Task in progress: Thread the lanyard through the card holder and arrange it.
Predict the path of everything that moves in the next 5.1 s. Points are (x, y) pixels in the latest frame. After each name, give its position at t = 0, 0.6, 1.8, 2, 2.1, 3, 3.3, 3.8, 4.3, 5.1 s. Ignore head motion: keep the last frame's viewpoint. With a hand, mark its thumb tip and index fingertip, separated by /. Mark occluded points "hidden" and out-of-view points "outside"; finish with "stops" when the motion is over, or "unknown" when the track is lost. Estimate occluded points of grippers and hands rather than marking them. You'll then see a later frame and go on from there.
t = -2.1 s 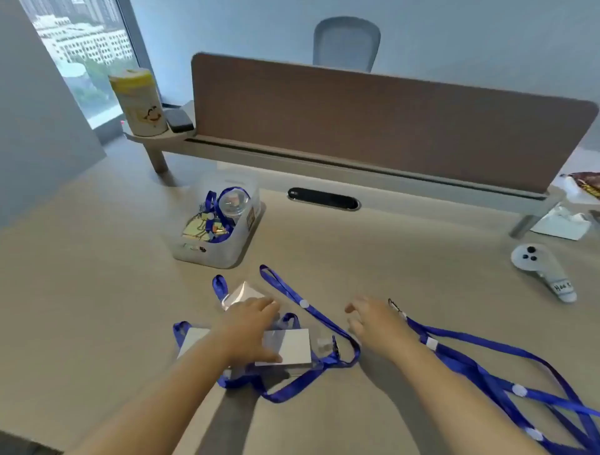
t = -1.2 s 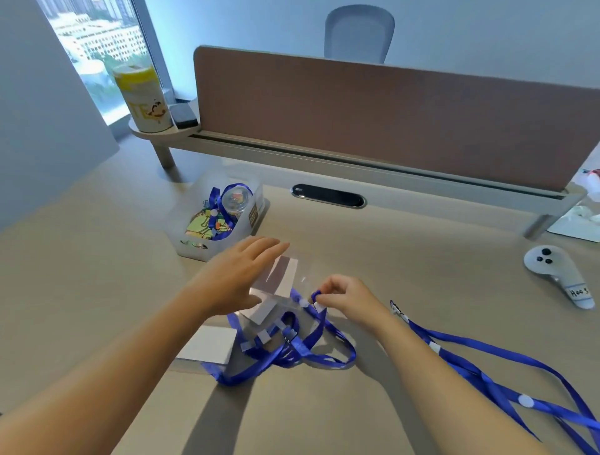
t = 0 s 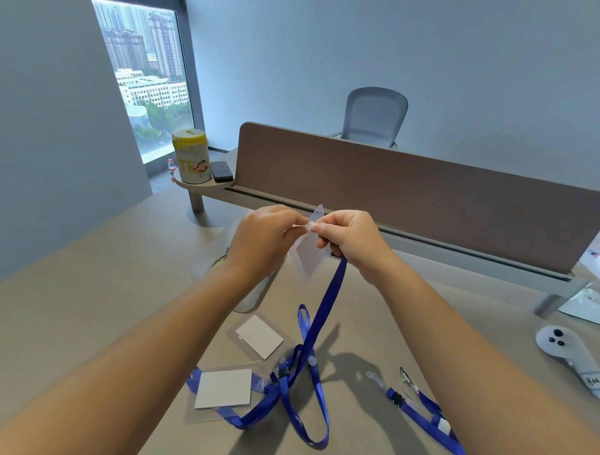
small clear card holder: (307, 249) (289, 267) (297, 198) (298, 175) (286, 181) (294, 273) (289, 273) (223, 258) (177, 248) (349, 308)
thin blue lanyard: (327, 300) (331, 305) (363, 283) (373, 291) (363, 283) (327, 331) (326, 342) (293, 268) (245, 263) (242, 262)
left hand: (307, 223)/(303, 215) (298, 233)/(291, 239) (286, 190)/(290, 179) (285, 167)/(289, 160) (273, 170)/(278, 168) (289, 265)/(295, 262) (283, 263)/(289, 259) (221, 234)/(226, 229) (167, 227)/(175, 221) (337, 302)/(351, 299)
right hand: (313, 219)/(307, 232) (304, 223)/(299, 234) (322, 199)/(321, 213) (326, 169)/(325, 182) (328, 145)/(327, 155) (328, 317)/(322, 320) (333, 310)/(327, 311) (295, 248)/(300, 243) (238, 249)/(246, 244) (416, 369)/(415, 362)

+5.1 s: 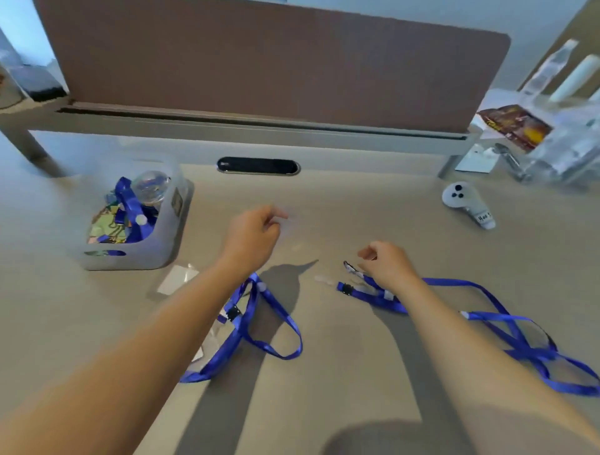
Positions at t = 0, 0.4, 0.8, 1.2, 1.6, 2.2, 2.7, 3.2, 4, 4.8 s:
small clear card holder: (284, 223) (303, 247) (289, 231) (290, 199) (302, 166) (292, 148) (249, 166) (231, 251) (202, 315) (161, 241)
narrow blue lanyard with white clasp: (375, 298) (448, 313) (458, 302) (410, 235) (390, 214) (364, 227) (315, 262) (257, 346) (243, 426) (280, 360)
left hand: (270, 220)/(284, 212) (286, 237)/(295, 229) (274, 219)/(284, 212) (280, 170)/(291, 162) (287, 142)/(292, 126) (275, 141)/(280, 117) (232, 194)/(259, 165) (236, 247)/(245, 212) (205, 282)/(210, 273) (179, 227)/(183, 244)
right hand: (362, 259)/(358, 253) (344, 289)/(345, 293) (346, 249)/(346, 259) (346, 169)/(348, 181) (316, 132)/(327, 151) (304, 136)/(308, 153) (277, 154)/(270, 175) (245, 228)/(234, 245) (205, 284)/(202, 280) (252, 268)/(258, 237)

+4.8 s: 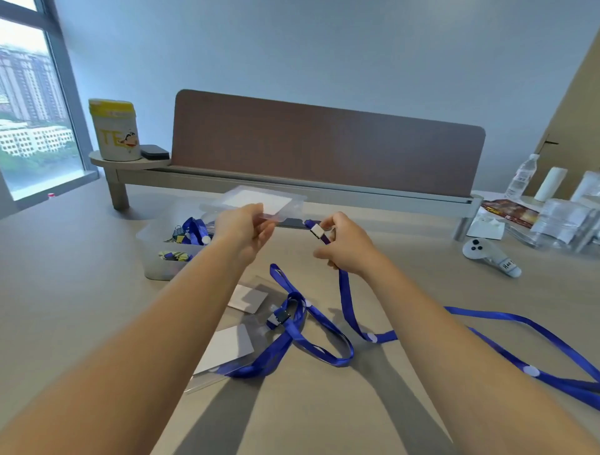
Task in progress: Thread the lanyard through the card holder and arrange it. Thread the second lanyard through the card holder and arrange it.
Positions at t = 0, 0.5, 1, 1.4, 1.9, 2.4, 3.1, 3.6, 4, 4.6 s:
small clear card holder: (255, 202) (243, 172) (254, 194) (284, 199) (281, 231) (283, 237) (266, 251) stops
small clear card holder: (247, 298) (247, 298) (247, 298) (247, 298) (247, 298) (247, 298) (247, 298) (252, 304) (266, 264) (279, 240)
blue lanyard with black buckle: (309, 317) (309, 317) (309, 317) (309, 317) (309, 317) (309, 317) (311, 315) (292, 299) (312, 297) (315, 296)
narrow blue lanyard with white clasp: (348, 305) (354, 211) (378, 212) (401, 186) (375, 226) (373, 245) (367, 274) stops
left hand: (262, 206)/(266, 213) (256, 175)/(254, 180) (257, 204)/(261, 207) (281, 209)/(285, 215) (278, 236)/(278, 240) (281, 238)/(269, 243) (248, 311)/(248, 304) (246, 305)/(248, 289) (271, 278)/(271, 256) (255, 251)/(260, 241)
right hand: (312, 250)/(316, 229) (355, 224)/(334, 252) (408, 217)/(400, 218) (438, 190)/(429, 190) (400, 247)/(396, 248) (389, 247)/(389, 248) (323, 303)/(321, 310) (293, 318)/(296, 316) (294, 262)/(294, 264) (296, 245)/(289, 257)

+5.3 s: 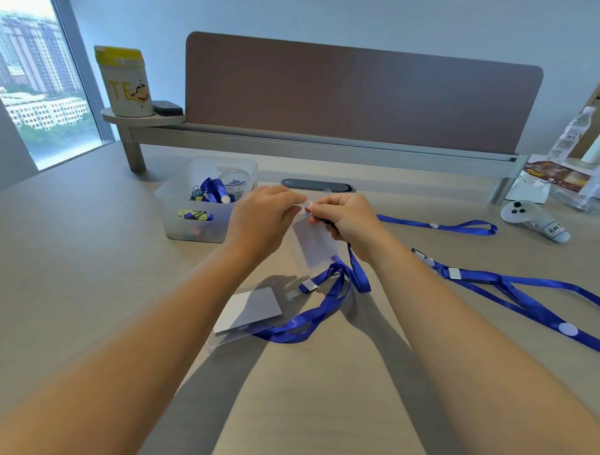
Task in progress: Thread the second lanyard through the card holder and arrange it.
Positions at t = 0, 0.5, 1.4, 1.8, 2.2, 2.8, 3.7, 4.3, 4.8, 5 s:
small clear card holder: (314, 239) (297, 245) (295, 236) (310, 199) (299, 187) (292, 217) (237, 206) (121, 183) (130, 175) (159, 164)
blue lanyard with black buckle: (354, 263) (338, 254) (332, 254) (342, 249) (357, 263) (340, 257) (318, 198) (202, 166) (215, 191) (215, 191)
left hand: (297, 203)/(299, 194) (291, 221)/(285, 214) (292, 182)/(296, 186) (302, 203)/(304, 181) (284, 188)/(287, 174) (284, 212)/(286, 204) (221, 190)/(227, 194) (106, 169)/(115, 167) (113, 169)/(124, 168) (142, 162)/(150, 161)
right hand: (308, 205)/(302, 212) (306, 201)/(299, 208) (305, 194)/(297, 200) (309, 184)/(303, 191) (337, 207)/(336, 218) (337, 248)/(335, 247) (312, 192)/(315, 199) (213, 160)/(214, 157) (234, 188)/(219, 173) (259, 176)/(242, 164)

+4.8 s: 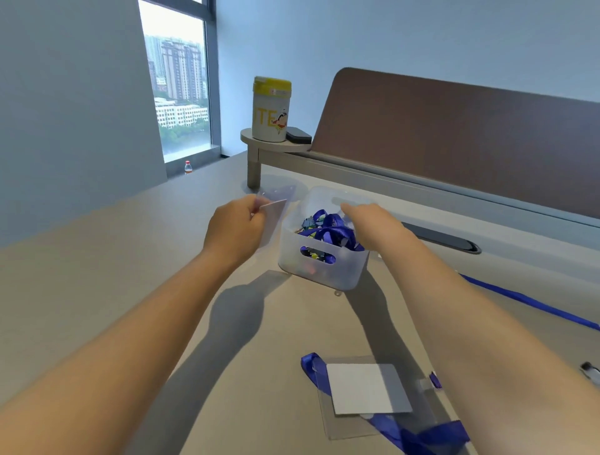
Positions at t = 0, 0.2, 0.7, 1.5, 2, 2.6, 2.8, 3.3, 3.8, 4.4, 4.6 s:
small clear card holder: (275, 208) (309, 205) (503, 311) (557, 325) (553, 348) (556, 326) (575, 318) (550, 321) (540, 355) (524, 346) (510, 342)
left hand: (263, 201)/(269, 199) (297, 203)/(299, 200) (500, 306)/(500, 285) (537, 321)/(526, 318) (548, 324)/(553, 290) (525, 314)/(550, 285) (536, 312)/(572, 286) (529, 323)/(551, 287) (558, 307)/(555, 317) (551, 292)/(544, 302) (540, 286)/(526, 291)
right hand: (362, 234)/(347, 213) (400, 230)/(378, 210) outside outside outside/(587, 321) (588, 327)/(593, 345) (599, 310)/(581, 332) (580, 316)/(570, 328) (553, 314)/(524, 317) (549, 298)/(522, 298) (542, 294)/(516, 297)

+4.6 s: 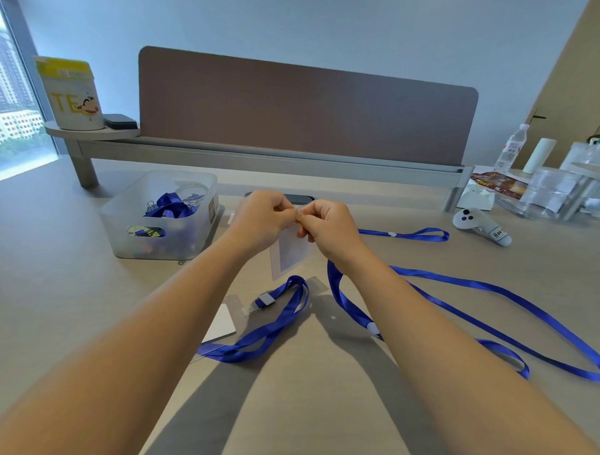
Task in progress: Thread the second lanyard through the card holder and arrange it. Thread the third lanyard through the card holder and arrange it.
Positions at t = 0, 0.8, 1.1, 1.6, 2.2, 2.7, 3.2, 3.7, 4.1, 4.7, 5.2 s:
small clear card holder: (290, 250) (267, 209) (248, 180) (248, 178) (242, 204) (243, 223) (243, 242) stops
large clear card holder: (220, 324) (220, 324) (220, 324) (220, 324) (220, 324) (220, 324) (220, 324) (206, 329) (207, 292) (225, 266) (240, 277)
wide blue lanyard with white clasp: (350, 306) (340, 318) (375, 275) (355, 199) (392, 201) (375, 221) (360, 239) (371, 247) stops
wide blue lanyard with white clasp: (265, 333) (265, 333) (265, 333) (265, 333) (265, 333) (265, 333) (265, 333) (257, 339) (237, 345) (247, 356) (247, 356)
left hand: (296, 204)/(295, 211) (268, 217)/(264, 216) (254, 190)/(253, 189) (261, 192)/(257, 191) (250, 218)/(250, 217) unknown
right hand: (296, 208)/(289, 217) (305, 236)/(299, 211) (344, 212)/(360, 217) (365, 205)/(356, 198) (424, 192)/(408, 190) unknown

